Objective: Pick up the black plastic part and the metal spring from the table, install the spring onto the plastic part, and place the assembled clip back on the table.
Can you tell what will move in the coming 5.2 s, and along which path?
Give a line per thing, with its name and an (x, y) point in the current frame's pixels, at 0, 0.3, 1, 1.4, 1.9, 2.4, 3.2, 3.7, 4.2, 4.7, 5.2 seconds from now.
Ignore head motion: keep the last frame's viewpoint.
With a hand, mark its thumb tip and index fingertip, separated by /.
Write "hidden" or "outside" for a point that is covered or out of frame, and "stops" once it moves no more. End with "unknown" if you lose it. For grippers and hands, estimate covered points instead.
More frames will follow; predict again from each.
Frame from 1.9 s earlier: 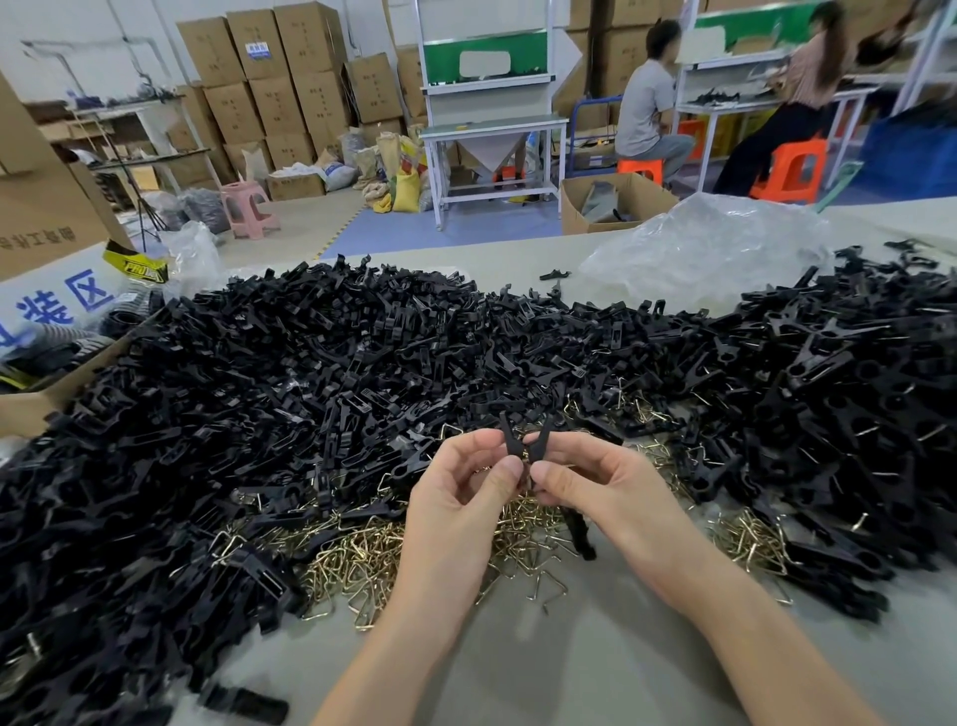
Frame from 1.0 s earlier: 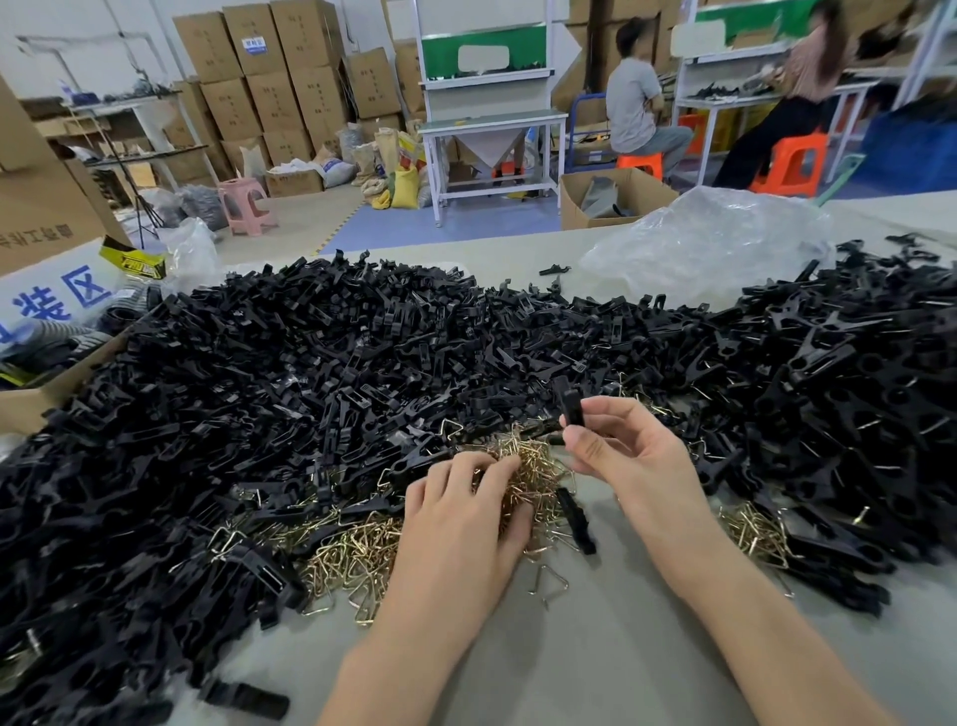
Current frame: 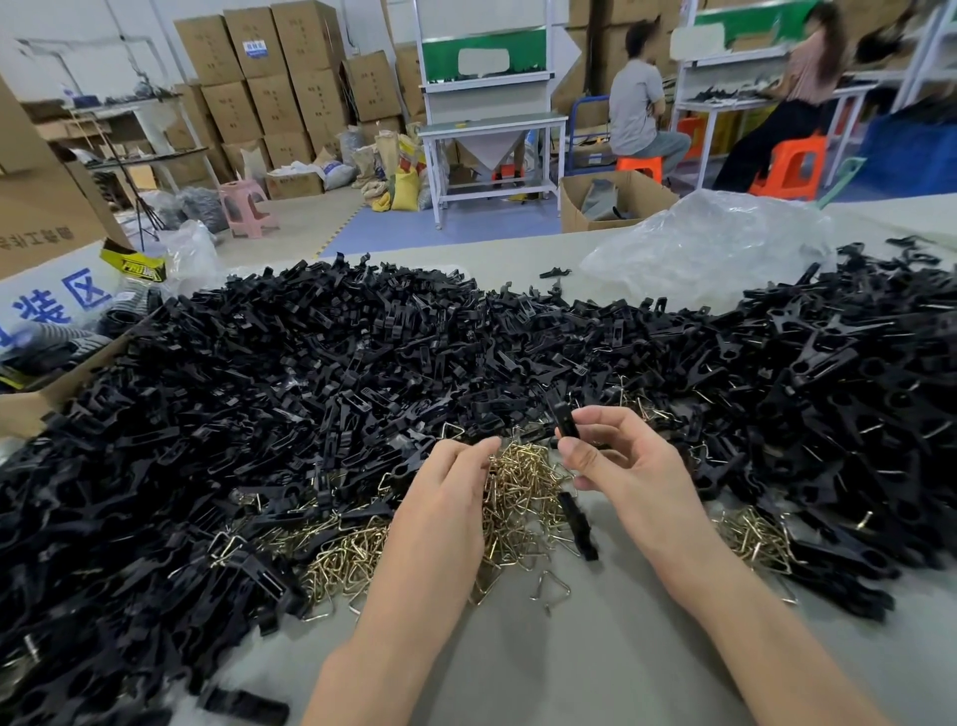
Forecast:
black plastic clip: (565, 421) (562, 424) (527, 466) (524, 474) (509, 488) (494, 480) (512, 494) hidden hidden hidden hidden
black plastic clip half: hidden hidden hidden hidden hidden hidden hidden hidden hidden (332, 385) (360, 403)
left hand: (477, 478)/(498, 438) (442, 518)/(500, 448) (483, 450)/(466, 409) (490, 459)/(480, 419) (549, 496)/(543, 448) (536, 483)/(547, 471) (563, 492)/(565, 479) (466, 436)/(477, 414) (391, 419)/(375, 387) (354, 369)/(350, 385) (391, 382)/(401, 423)
right hand: (559, 443)/(569, 420) (555, 445)/(565, 421) (519, 490)/(511, 440) (523, 492)/(507, 449) (509, 506)/(489, 481) (506, 519)/(485, 443) (520, 517)/(491, 491) (658, 385)/(643, 369) (567, 443)/(550, 422) stops

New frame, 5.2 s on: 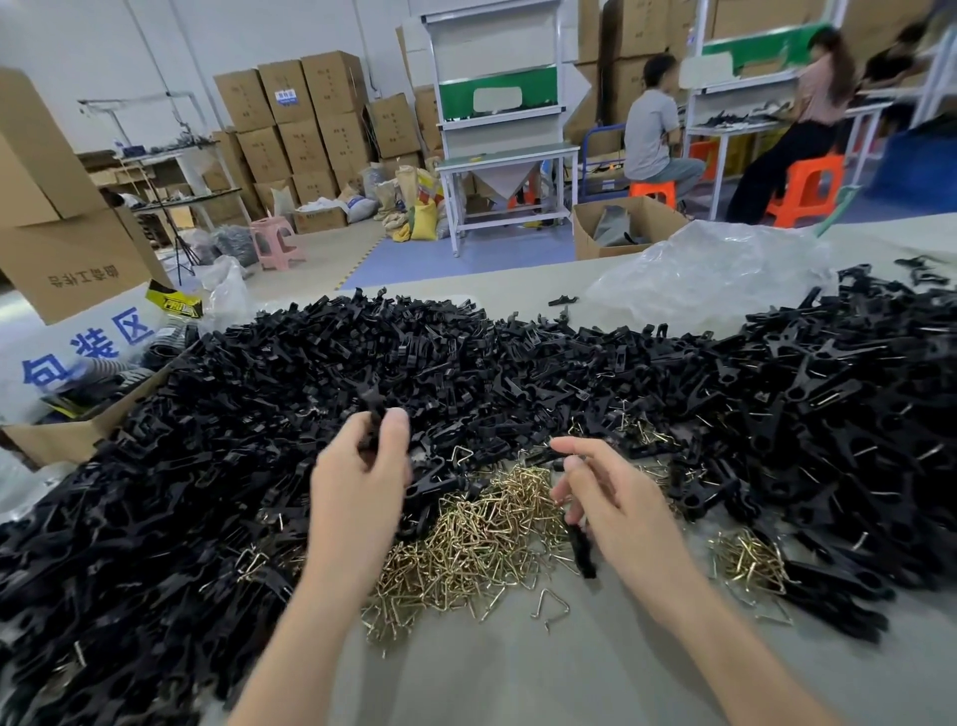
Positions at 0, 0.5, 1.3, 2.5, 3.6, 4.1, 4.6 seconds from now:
black plastic clip half: (372, 430) (493, 450) (514, 461) (515, 466) (516, 462) (522, 474) (578, 466)
black plastic clip half: hidden (536, 471) (569, 464) (565, 454) (542, 469) (543, 478) (585, 463)
left hand: (400, 410)/(410, 447) (517, 450)/(542, 469) (519, 472)/(510, 428) (545, 482)/(536, 449) (517, 470)/(525, 436) (520, 476)/(522, 464) (529, 509)/(511, 473)
right hand: (566, 461)/(545, 443) (534, 472)/(519, 491) (578, 444)/(558, 436) (569, 460)/(553, 432) (544, 477)/(529, 446) (539, 490)/(525, 458) (581, 453)/(562, 459)

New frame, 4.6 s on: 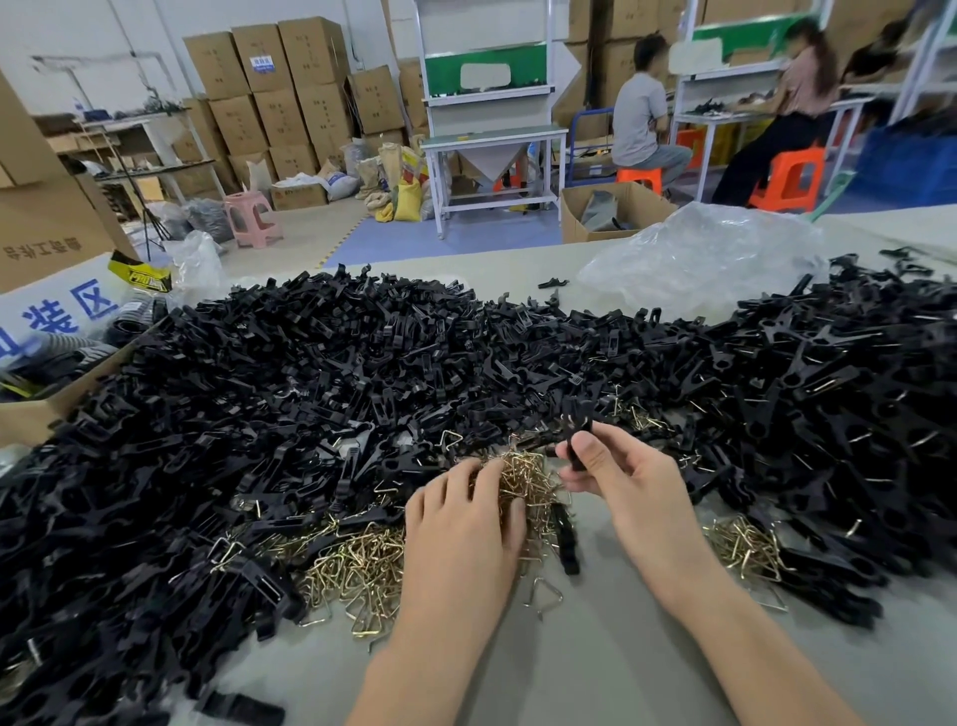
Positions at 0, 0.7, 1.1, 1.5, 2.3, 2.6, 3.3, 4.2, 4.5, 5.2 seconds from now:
black plastic clip half: (574, 451) (568, 437) (538, 454) (526, 463) (509, 496) (496, 491) hidden hidden hidden hidden
black plastic clip half: (582, 448) (573, 437) (541, 463) (528, 474) (510, 513) hidden hidden hidden hidden hidden
left hand: (522, 495)/(503, 457) (496, 462)/(499, 454) (494, 450)/(506, 457) (493, 455)/(502, 461) (529, 491)/(539, 473) (551, 489)/(564, 447) (554, 470)/(560, 448) (456, 409)/(423, 346) (477, 403)/(454, 348) (435, 372)/(431, 380)
right hand: (578, 438)/(557, 444) (563, 457)/(557, 419) (539, 477)/(529, 426) (531, 484)/(512, 437) (515, 505)/(486, 474) (512, 504)/(483, 486) (535, 476)/(531, 446) (590, 433)/(574, 408) (588, 432)/(573, 407) (587, 438)/(567, 413)

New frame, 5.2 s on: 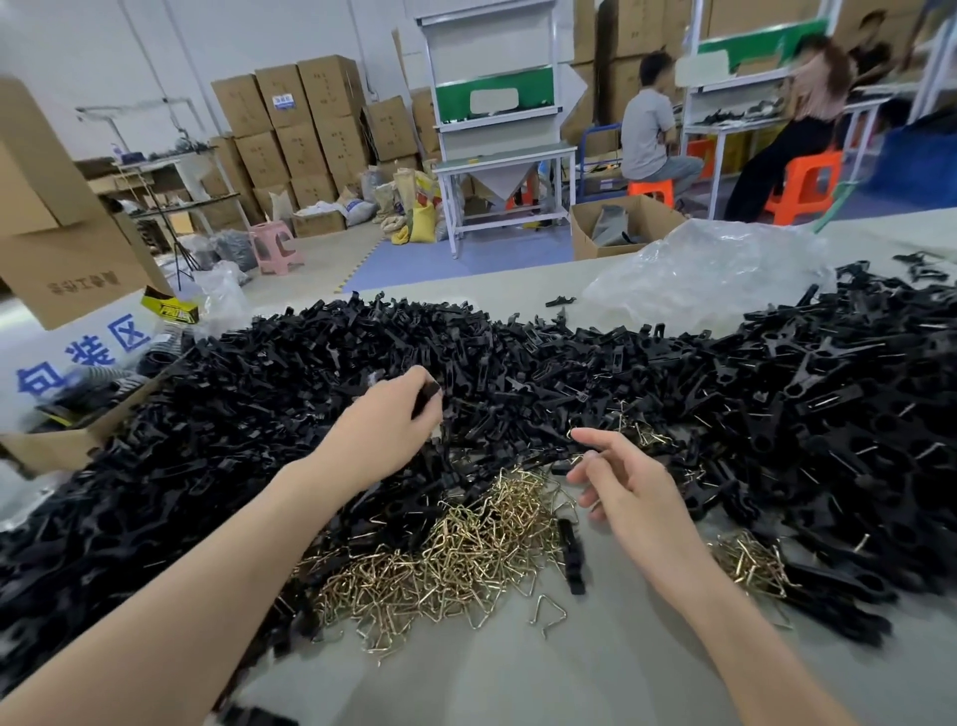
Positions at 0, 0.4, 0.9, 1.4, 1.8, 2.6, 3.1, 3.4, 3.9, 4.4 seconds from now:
black plastic clip half: (426, 397) (414, 395) (404, 406) (451, 452) (419, 485) (477, 463) (499, 456) (509, 453) (511, 465) (526, 477)
black plastic clip half: hidden hidden hidden hidden (544, 463) (544, 457) (542, 459) (568, 464) (557, 474) (549, 488)
left hand: (439, 394)/(436, 402) (429, 389)/(434, 386) (407, 413)/(409, 367) (481, 425)/(498, 403) (432, 439)/(456, 456) (463, 452)/(500, 442) (485, 453)/(497, 427) (503, 459)/(510, 448) (497, 467)/(524, 451) (512, 478)/(537, 467)
right hand: (588, 455)/(567, 431) (588, 460)/(565, 435) (587, 459)/(564, 438) (533, 466)/(510, 446) (541, 481)/(528, 455) (555, 464)/(545, 451) (562, 458)/(549, 445) (570, 451)/(550, 426) (554, 469)/(538, 424) (551, 483)/(531, 439)

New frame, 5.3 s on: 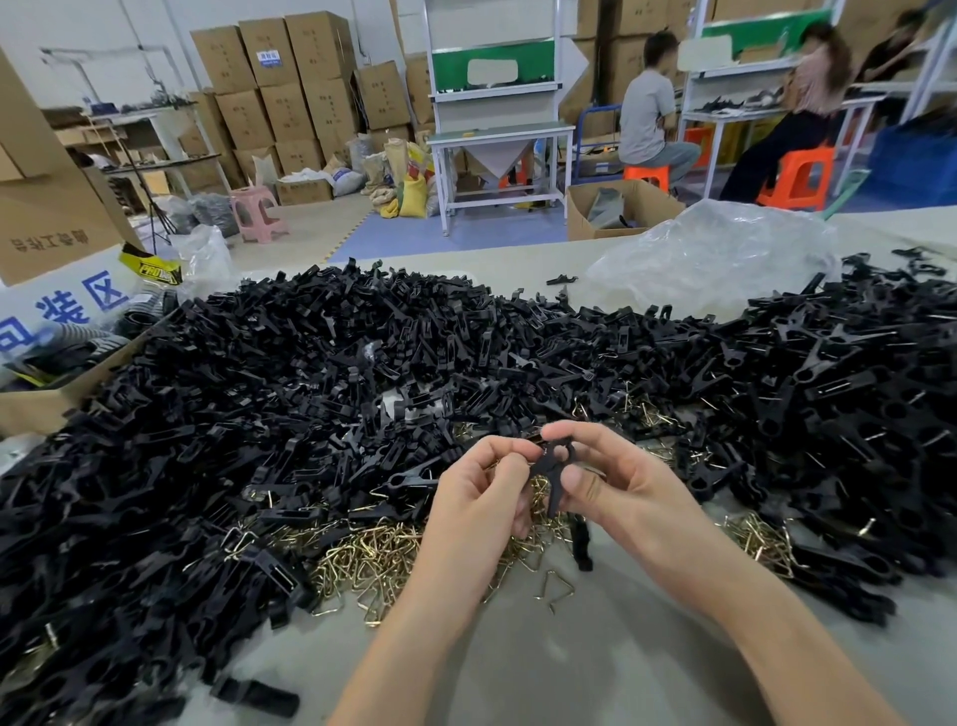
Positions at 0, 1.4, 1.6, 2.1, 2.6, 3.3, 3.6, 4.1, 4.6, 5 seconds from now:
black plastic clip half: (544, 464) (580, 427) (580, 427) (587, 429) (584, 419) (548, 436) (548, 439) (552, 443) (533, 465) (531, 483)
black plastic clip half: (558, 477) (583, 440) (584, 438) (587, 440) (586, 431) (550, 449) (551, 451) (554, 457) (542, 496) hidden
left hand: (521, 459)/(546, 459) (531, 451)/(519, 457) (505, 434)/(510, 442) (522, 452)/(532, 441) (505, 438)/(511, 435) (512, 440)/(521, 446) (522, 443)/(534, 455) (519, 449)/(529, 464) (567, 463)/(565, 464) (587, 488)/(584, 429)
right hand: (558, 474)/(538, 435) (589, 435)/(591, 412) (591, 436)/(592, 412) (594, 438)/(594, 412) (598, 436)/(597, 408) (555, 452)/(557, 423) (558, 456)/(560, 421) (563, 465)/(557, 428) (552, 486)/(536, 453) (548, 486)/(524, 468)

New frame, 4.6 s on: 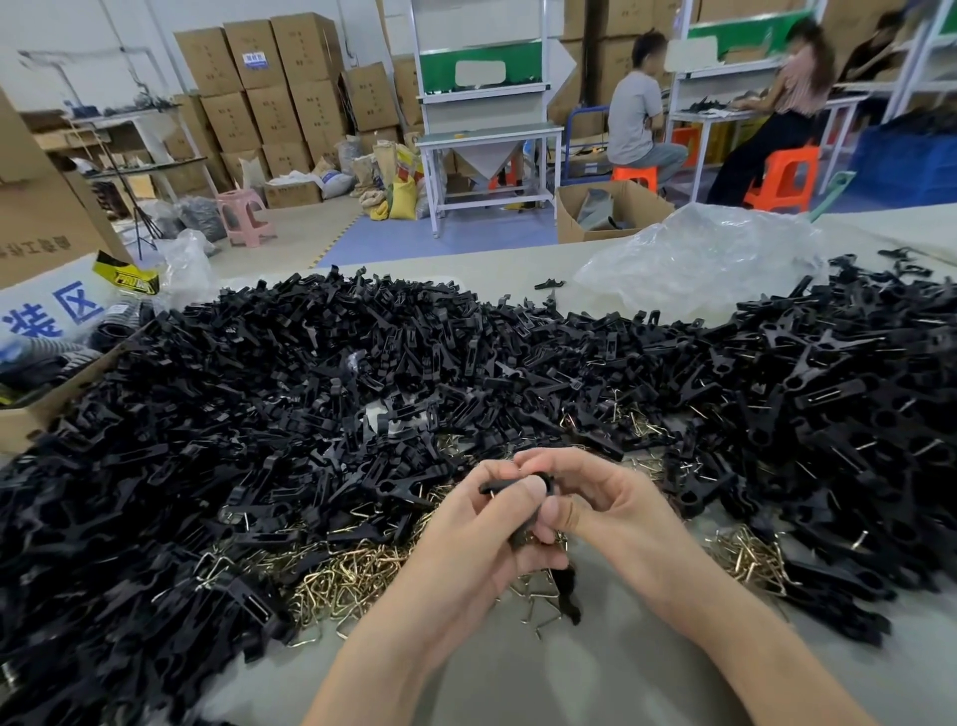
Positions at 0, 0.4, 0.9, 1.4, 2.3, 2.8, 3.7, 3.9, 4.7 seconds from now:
black plastic clip half: (516, 486) (514, 505) (497, 491) (493, 494) hidden hidden hidden hidden hidden
black plastic clip part: hidden hidden hidden hidden hidden hidden (395, 419) (385, 410) (520, 478)
left hand: (551, 485)/(550, 483) (572, 513)/(570, 447) (553, 483)/(559, 468) (538, 466)/(555, 493) (477, 453)/(487, 431) (374, 387)/(312, 370) (416, 418)/(424, 403) (392, 404)/(409, 392) (517, 455)/(539, 459)
right hand: (536, 508)/(519, 473) (533, 506)/(508, 489) (530, 493)/(540, 405) (527, 527)/(514, 437) (601, 429)/(580, 403) (598, 425)/(570, 416) (588, 449)/(561, 431) (585, 464)/(559, 438) (526, 490)/(520, 450)

